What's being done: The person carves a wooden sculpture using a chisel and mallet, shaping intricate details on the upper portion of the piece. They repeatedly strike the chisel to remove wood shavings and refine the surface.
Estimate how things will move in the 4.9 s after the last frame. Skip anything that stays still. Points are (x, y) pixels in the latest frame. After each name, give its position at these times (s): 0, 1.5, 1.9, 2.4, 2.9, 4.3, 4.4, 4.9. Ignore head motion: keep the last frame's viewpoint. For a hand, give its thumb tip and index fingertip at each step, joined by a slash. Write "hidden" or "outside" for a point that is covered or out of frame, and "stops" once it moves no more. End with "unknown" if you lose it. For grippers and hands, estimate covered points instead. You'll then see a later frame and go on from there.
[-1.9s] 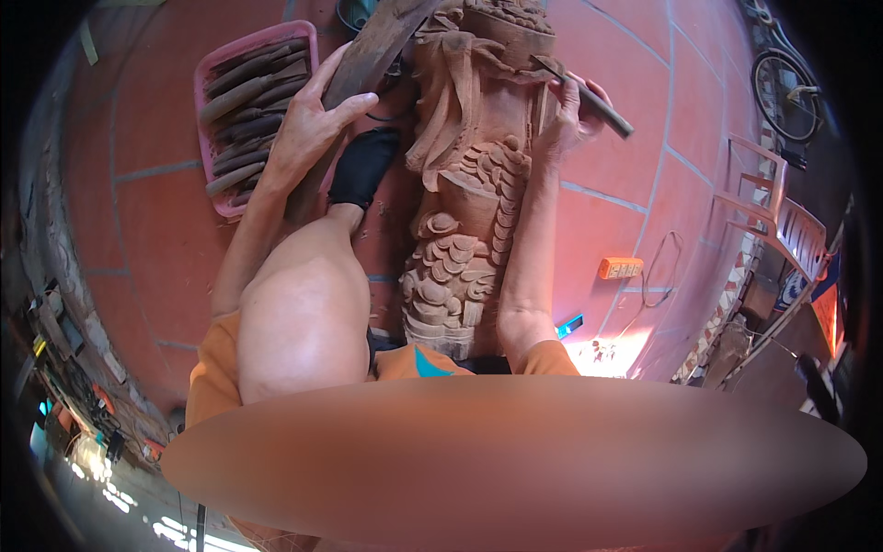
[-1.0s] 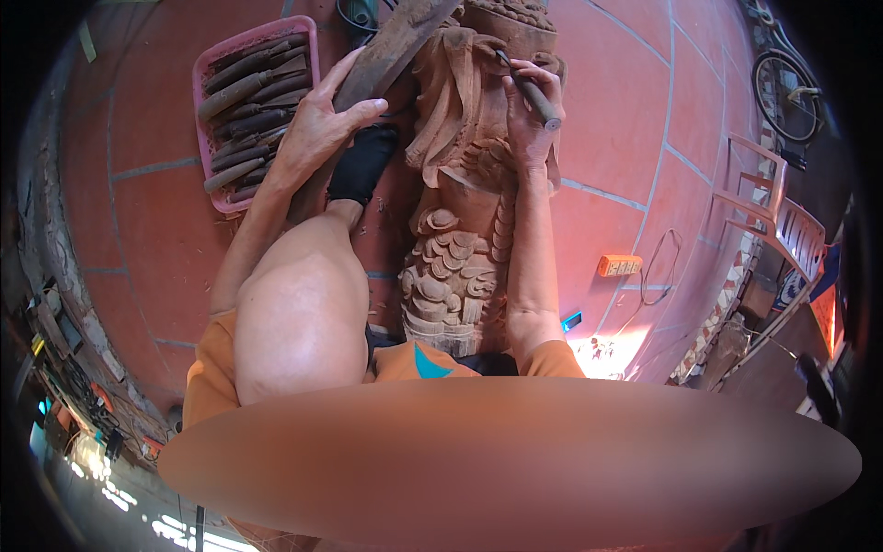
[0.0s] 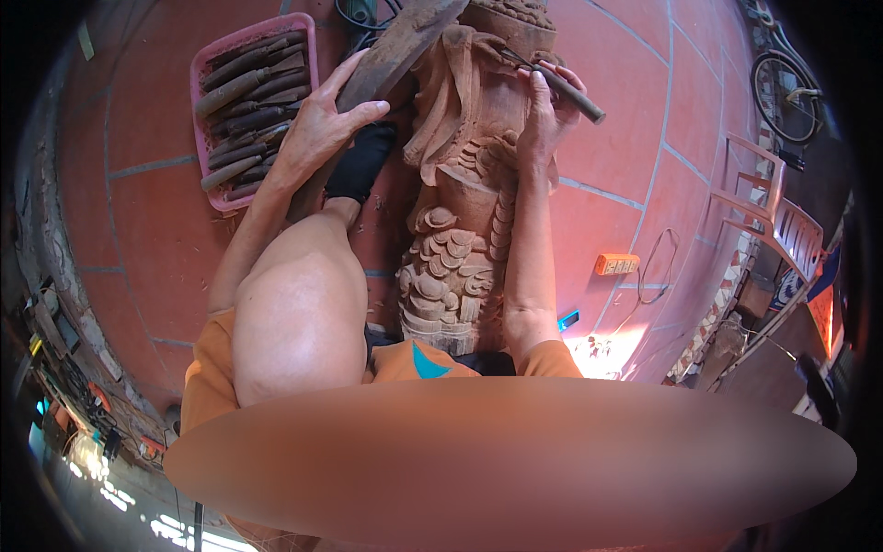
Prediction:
long wooden mallet: (368, 81) (417, 89) (457, 133) (451, 133) (458, 149) (449, 155) (449, 146) (453, 145)
wooden-handled carving chisel: (557, 86) (527, 83) (523, 80) (518, 83) (533, 85) (529, 81) (522, 76) (514, 71)
left hand: (384, 106)/(368, 52) (406, 134)/(410, 62) (433, 162)/(485, 113) (422, 157)/(471, 110) (426, 174)/(476, 124) (417, 175)/(465, 128) (415, 168)/(462, 120) (423, 160)/(468, 110)
right hand: (536, 73)/(557, 67) (503, 69)/(513, 63) (495, 66)/(510, 60) (490, 69)/(503, 62) (509, 72)/(523, 65) (498, 65)/(516, 59) (497, 65)/(513, 57) (489, 62)/(504, 56)

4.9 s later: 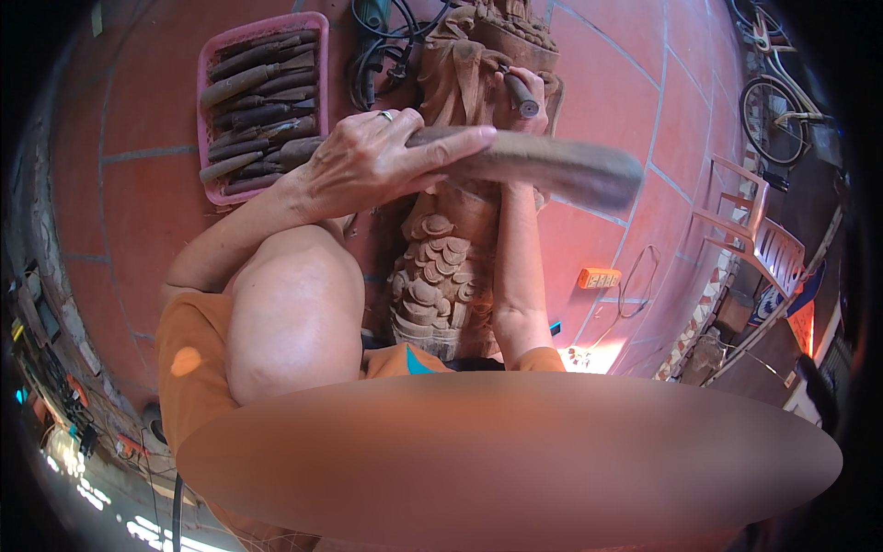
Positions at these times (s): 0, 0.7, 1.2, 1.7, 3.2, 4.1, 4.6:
long wooden mallet: (462, 155) (424, 95) (394, 81) (385, 82) (444, 54) (444, 58) (470, 66)
wooden-handled carving chisel: (516, 88) (511, 90) (590, 122) (571, 74) (535, 51) (543, 66) hidden
left hand: (429, 167)/(481, 123) (414, 136)/(422, 62) (400, 117)/(393, 48) (396, 118)/(385, 53) (454, 85)/(472, 2) (462, 90)/(471, 8) (474, 99)/(498, 18)
right hand: (494, 78)/(509, 73) (494, 83)/(508, 73) (571, 102)/(588, 103) (545, 65)/(560, 58) (513, 56)/(521, 47) (522, 70)/(529, 58) (521, 64)/(522, 56)

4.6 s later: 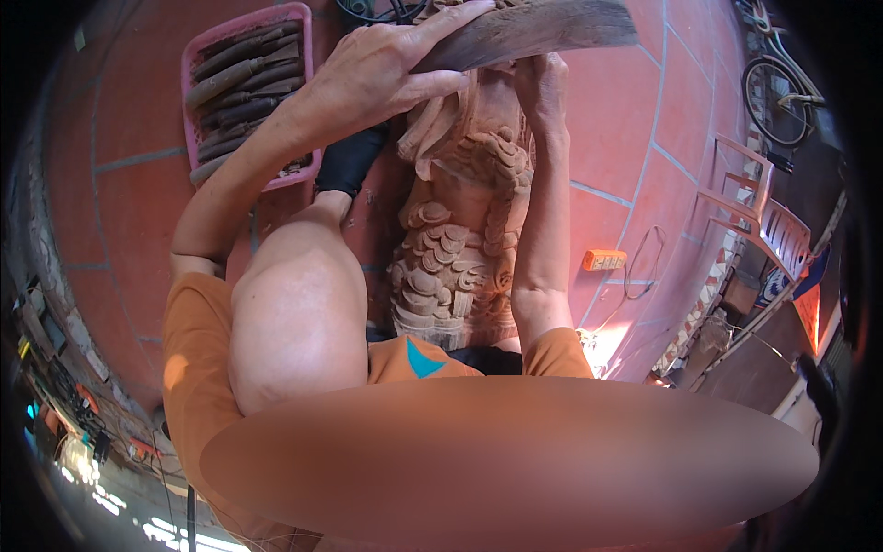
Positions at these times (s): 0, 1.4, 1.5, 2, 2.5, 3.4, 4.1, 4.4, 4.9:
long wooden mallet: (457, 46) (465, 44) (461, 43) (448, 43) (465, 51) (453, 41) (488, 53) (466, 51) (448, 44)
wooden-handled carving chisel: hidden hidden hidden (555, 54) (557, 57) (561, 62) (567, 70) stops
left hand: (463, 80)/outside (472, 76)/outside (452, 78)/outside (453, 77)/outside (467, 86)/(485, 2) (462, 75)/outside (489, 88)/outside (464, 83)/(482, 7) (454, 76)/outside
right hand: (515, 43)/(516, 35) (518, 46)/(525, 33) (519, 50)/(524, 44) (540, 57)/(542, 43) (532, 53)/(524, 39) (547, 57)/(546, 49) (543, 57)/(540, 50) (559, 67)/(555, 60) (556, 70)/(551, 61)

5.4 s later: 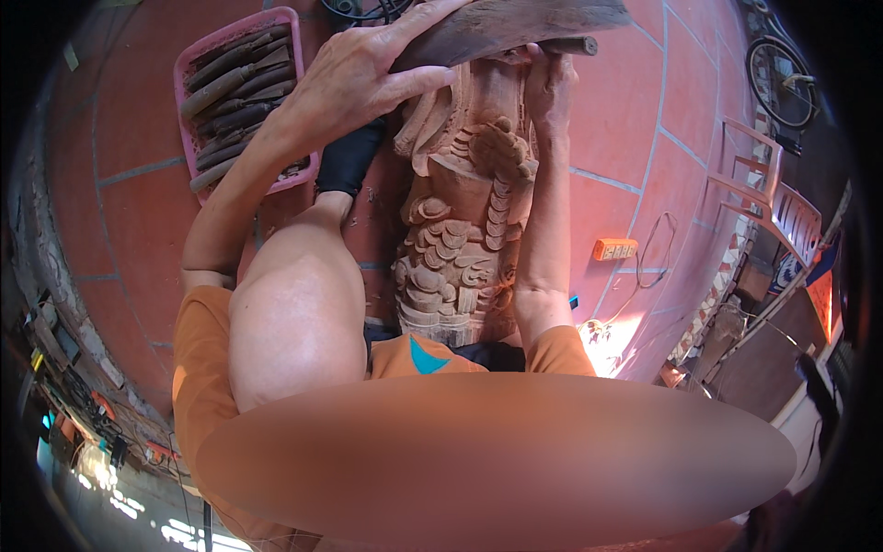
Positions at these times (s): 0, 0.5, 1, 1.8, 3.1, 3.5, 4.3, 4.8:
long wooden mallet: (440, 40) (468, 41) (445, 34) (466, 54) (388, 45) (366, 83) (369, 99) (371, 99)
wooden-handled carving chisel: (555, 46) (558, 57) (560, 68) (549, 81) (562, 83) (564, 83) (549, 72) (528, 65)
left hand: (446, 76)/outside (478, 73)/outside (449, 65)/outside (474, 94)/(503, 10) (403, 69)/(394, 6) (373, 107)/(359, 62) (377, 124)/(365, 90) (373, 139)/(356, 103)
right hand: (531, 45)/(534, 37) (532, 43)/(523, 38) (542, 60)/(552, 53) (522, 65)/(533, 64) (544, 68)/(549, 66) (548, 64)/(556, 64) (525, 66)/(540, 54) (500, 66)/(515, 52)

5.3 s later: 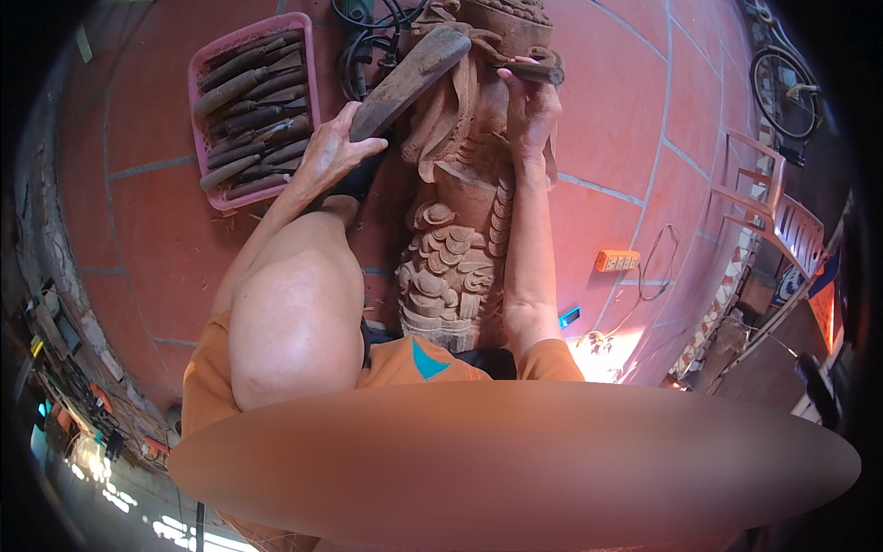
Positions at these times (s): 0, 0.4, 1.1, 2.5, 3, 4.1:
long wooden mallet: (379, 106) (380, 102) (431, 84) (403, 71) (423, 74) (416, 69)
left hand: (381, 142)/(369, 111) (385, 138)/(369, 108) (427, 133)/(418, 55) (406, 113)/(393, 62) (428, 126)/(419, 57) (418, 108)/(411, 49)
right hand: (500, 71)/(517, 61) (488, 69)/(504, 57) (493, 77)/(502, 59) (517, 70)/(527, 59) (501, 73)/(504, 59) (528, 74)/(529, 60)

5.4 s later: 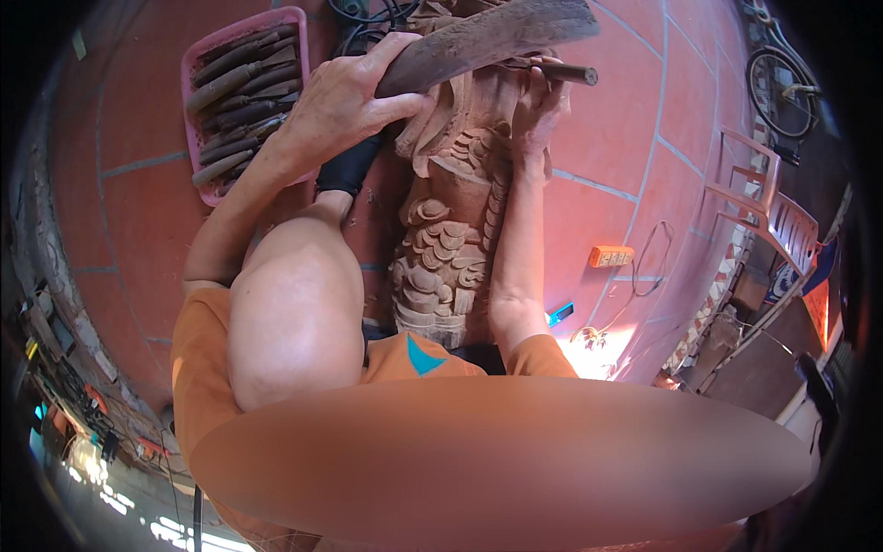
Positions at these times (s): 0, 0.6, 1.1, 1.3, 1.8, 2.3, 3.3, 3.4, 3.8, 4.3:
long wooden mallet: (421, 62) (446, 74) (440, 70) (427, 53) (428, 58) (444, 78) (458, 76) (457, 72) (436, 60) (400, 96)
wooden-handled carving chisel: (549, 70) (541, 66) (535, 62) (533, 61) (546, 66) hidden hidden hidden (561, 71) (584, 90)
left hand: (423, 101)/(416, 40) (441, 112)/(442, 46) (437, 103)/(439, 44) (430, 91)/(424, 33) (431, 96)/(422, 37) (440, 111)/(443, 52) (455, 111)/(454, 54) (456, 109)/(455, 51) (437, 96)/(429, 46) (396, 131)/(386, 90)
right hand: (533, 67)/(540, 57) (519, 69)/(519, 54) (516, 67)/(522, 49) (526, 68)/(531, 55) (535, 70)/(540, 54) (523, 76)/(523, 59) (531, 68)/(541, 53) (530, 69)/(539, 54) (546, 73)/(555, 62) (580, 84)/(588, 79)

